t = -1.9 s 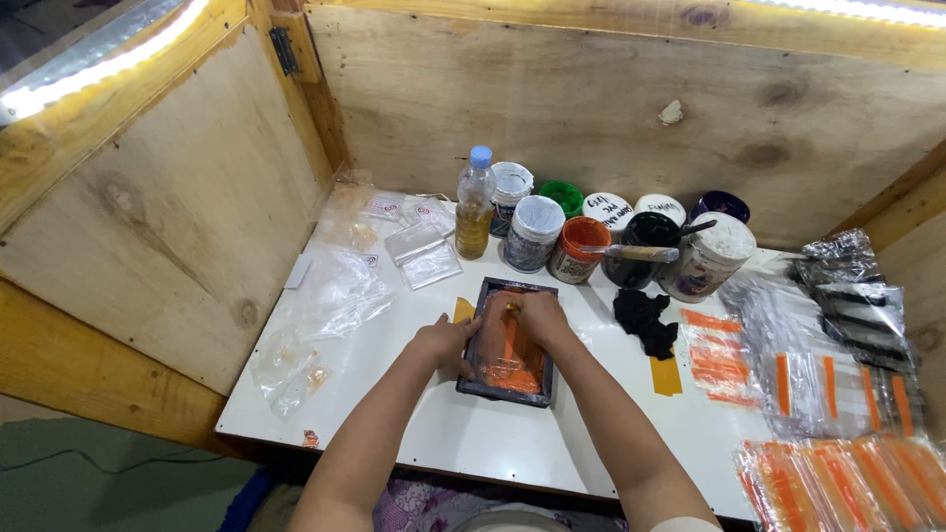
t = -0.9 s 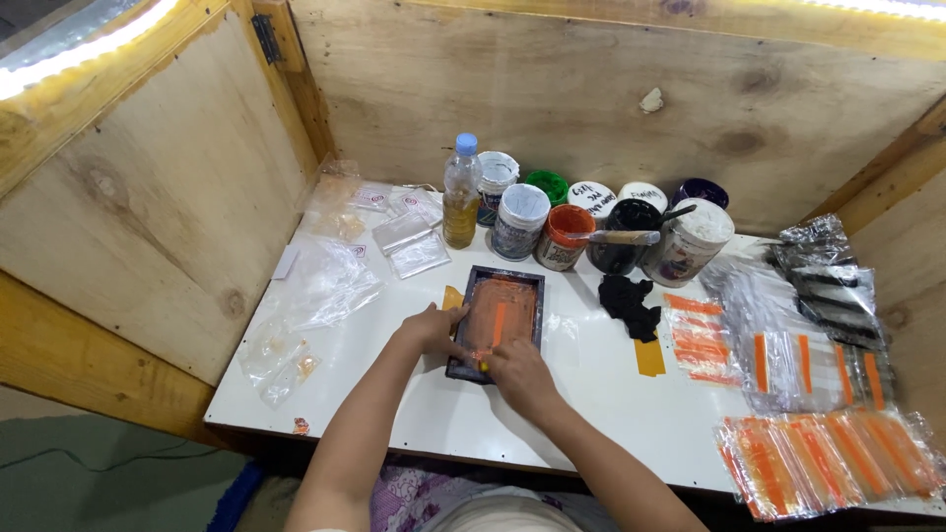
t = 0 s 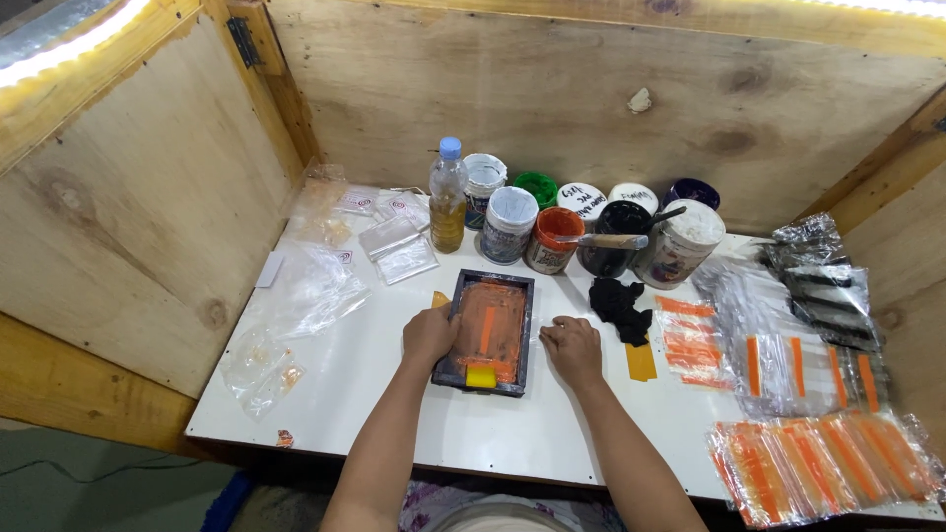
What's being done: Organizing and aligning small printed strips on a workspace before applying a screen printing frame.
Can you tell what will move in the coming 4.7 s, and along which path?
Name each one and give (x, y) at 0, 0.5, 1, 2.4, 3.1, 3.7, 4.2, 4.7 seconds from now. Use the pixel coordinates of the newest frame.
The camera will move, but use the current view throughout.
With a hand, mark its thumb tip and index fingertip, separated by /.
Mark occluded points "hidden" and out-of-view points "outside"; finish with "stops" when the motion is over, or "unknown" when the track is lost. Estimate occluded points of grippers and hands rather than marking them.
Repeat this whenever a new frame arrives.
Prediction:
dark screen printing frame with orange ink: (486, 332) (486, 327) (422, 326) (525, 336) (539, 336) stops
left hand: (458, 318)/(451, 310) (456, 315)/(449, 311) (394, 319)/(388, 321) (494, 322)/(483, 315) (451, 325)/(453, 320) (457, 326)/(458, 323) (458, 326)/(457, 322) (462, 325)/(460, 316)
right hand: (543, 334)/(542, 331) (544, 334)/(542, 331) (566, 322)/(563, 315) (557, 330)/(565, 313) (571, 330)/(576, 315) (569, 333)/(573, 319) (569, 334)/(572, 319) (573, 328)/(583, 319)

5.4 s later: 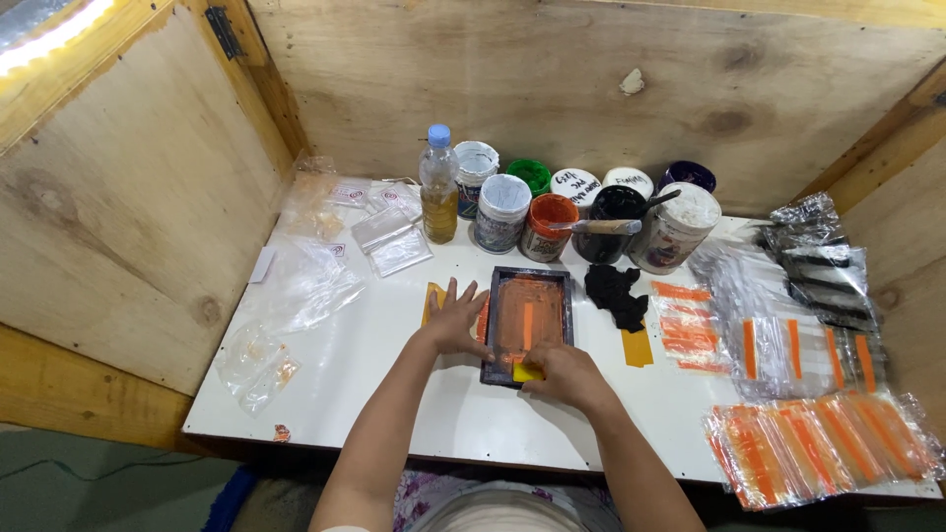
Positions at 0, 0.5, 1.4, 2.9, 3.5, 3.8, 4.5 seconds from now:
small yellow squeegee: (526, 372) (524, 376) (530, 339) (523, 297) (521, 299) (517, 302) (512, 325)
left hand: (497, 361)/(487, 294) (499, 373)/(496, 309) (494, 376)/(499, 305) (494, 357)/(499, 306) (484, 352)/(493, 289) (482, 350)/(491, 288) (473, 341)/(486, 285)
right hand: (523, 392)/(525, 369) (525, 393)/(524, 376) (535, 341)/(535, 339) (533, 302)/(532, 307) (532, 302)/(533, 310) (529, 302)/(529, 309) (523, 339)/(520, 340)

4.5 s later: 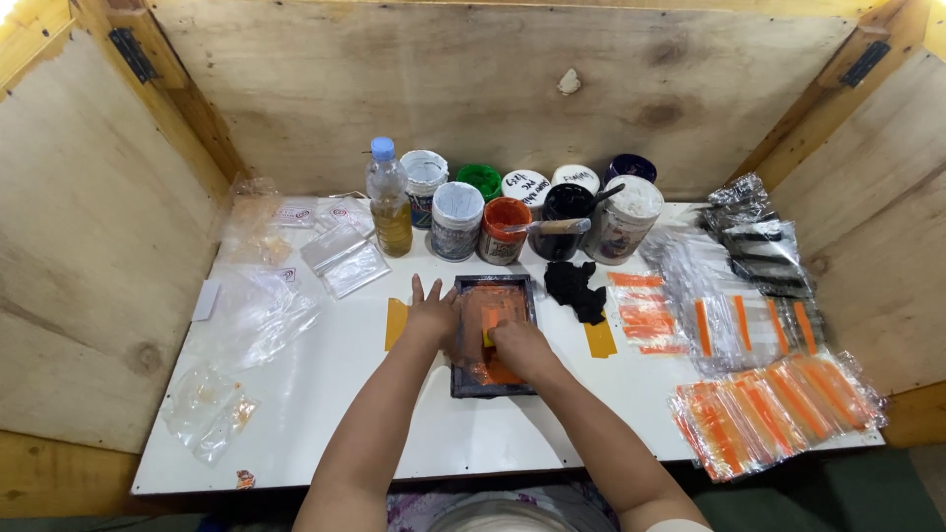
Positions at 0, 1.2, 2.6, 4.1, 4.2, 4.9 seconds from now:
small yellow squeegee: (489, 338) (489, 291) (490, 348) (491, 309) (491, 314) (495, 361)
left hand: (451, 359)/(459, 299) (445, 335)/(460, 288) (458, 382)/(462, 321) (459, 343)/(465, 280) (459, 343)/(465, 280) (469, 348)/(467, 285)
right hand: (501, 349)/(498, 350) (502, 297)/(496, 299) (508, 352)/(500, 354) (504, 314)/(498, 314) (506, 319)/(500, 320) (515, 362)/(503, 364)

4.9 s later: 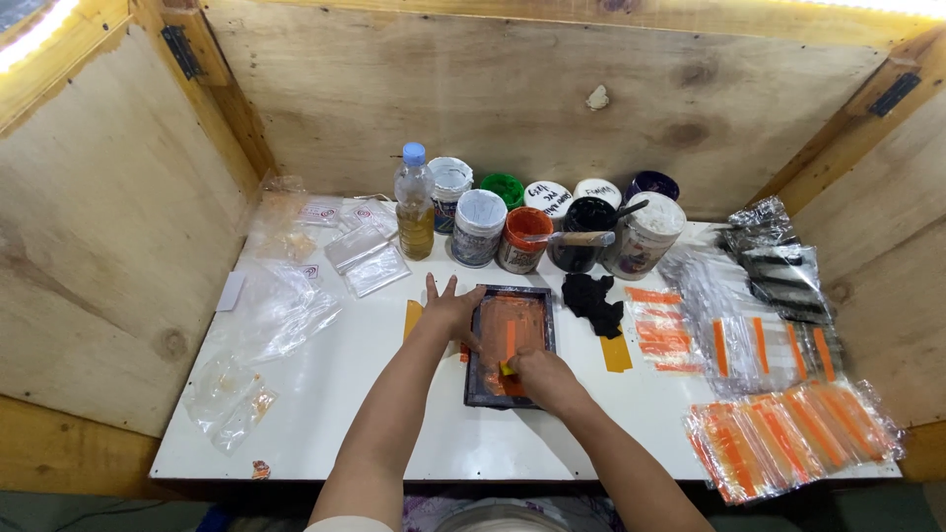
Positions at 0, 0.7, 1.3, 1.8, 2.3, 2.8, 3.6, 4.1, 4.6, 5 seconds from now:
small yellow squeegee: (507, 368) (509, 371) (523, 313) (511, 319) (509, 351) (521, 352) (507, 328) (507, 370) (522, 310) (507, 308)
left hand: (482, 354)/(483, 292) (486, 400)/(487, 343) (491, 362)/(492, 311) (472, 376)/(489, 308) (475, 376)/(487, 309) (479, 382)/(488, 310) (477, 377)/(486, 307) (475, 377)/(485, 307) (473, 363)/(485, 303) (468, 352)/(478, 302)
right hand: (526, 371)/(515, 372) (533, 378)/(516, 376) (528, 320)/(521, 318) (521, 324)/(514, 325) (525, 359)/(517, 358) (525, 372)/(522, 372) (521, 334)/(522, 337) (527, 377)/(521, 378) (526, 317)/(523, 317) (516, 311)/(516, 316)

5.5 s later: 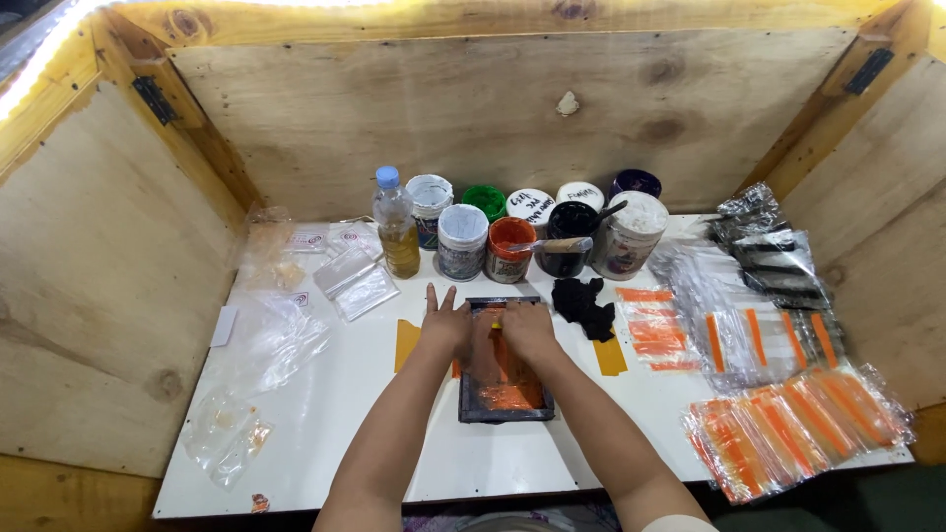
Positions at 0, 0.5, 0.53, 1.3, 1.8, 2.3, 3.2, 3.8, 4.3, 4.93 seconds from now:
small yellow squeegee: (497, 325) (496, 329) (497, 331) (502, 385) (506, 326) (498, 329) (500, 387) (494, 326) (496, 373) (500, 382)
left hand: (459, 359)/(470, 316) (457, 358)/(470, 317) (458, 359)/(470, 317) (459, 367)/(470, 320) (460, 365)/(469, 318) (457, 359)/(471, 317) (456, 364)/(470, 318) (456, 363)/(470, 319) (459, 356)/(470, 319) (466, 402)/(476, 346)
right hand: (510, 322)/(508, 326) (506, 326)/(506, 329) (506, 326)/(505, 329) (508, 381)/(514, 389) (508, 329)/(512, 329) (507, 328)/(513, 332) (508, 389)/(508, 388) (504, 323)/(506, 324) (503, 369)/(509, 373) (503, 372)/(512, 376)

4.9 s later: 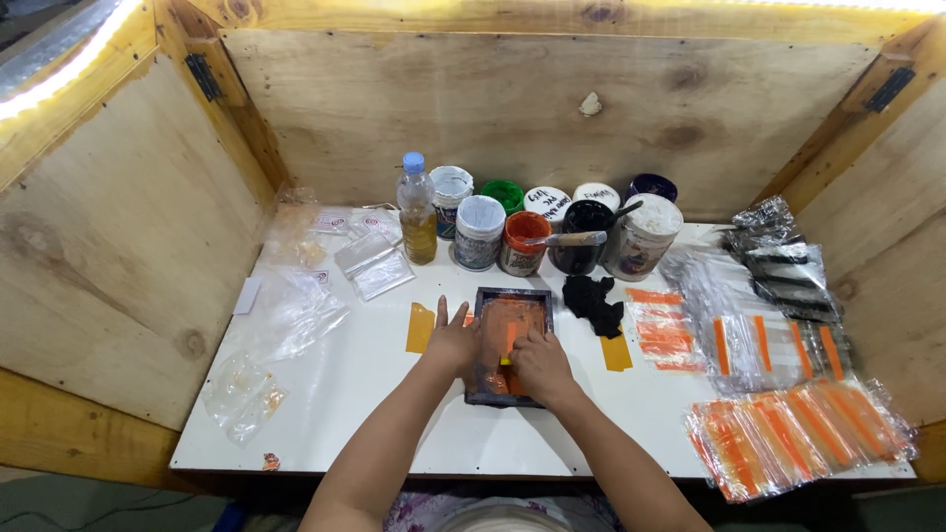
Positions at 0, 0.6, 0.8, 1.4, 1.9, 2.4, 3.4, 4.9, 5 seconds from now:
dark screen printing frame with orange ink: (510, 344) (514, 344) (515, 345) (519, 347) (519, 346) (518, 340) (511, 328) (507, 299) (505, 301)
small yellow squeegee: (506, 359) (525, 404) (571, 396) stops
clear plastic sleeve with orange printed stripe: (469, 321) (469, 321) (469, 321) (469, 321) (469, 321) (483, 341) (482, 332) hidden hidden
left hand: (471, 381)/(484, 330) (492, 385)/(483, 333) (480, 334)/(468, 318) (486, 376)/(470, 355) (482, 374)/(474, 361) (480, 371)/(472, 359) (473, 358)/(463, 345) (470, 331)/(464, 319) (465, 331)/(460, 320)
right hand: (508, 359)/(516, 364) (511, 397)/(512, 371) (546, 351)/(554, 324) (557, 346)/(563, 337) (557, 342)/(564, 336) (562, 336)/(562, 337) (531, 361)/(541, 360) (527, 323)/(519, 316) (560, 307)/(537, 322)

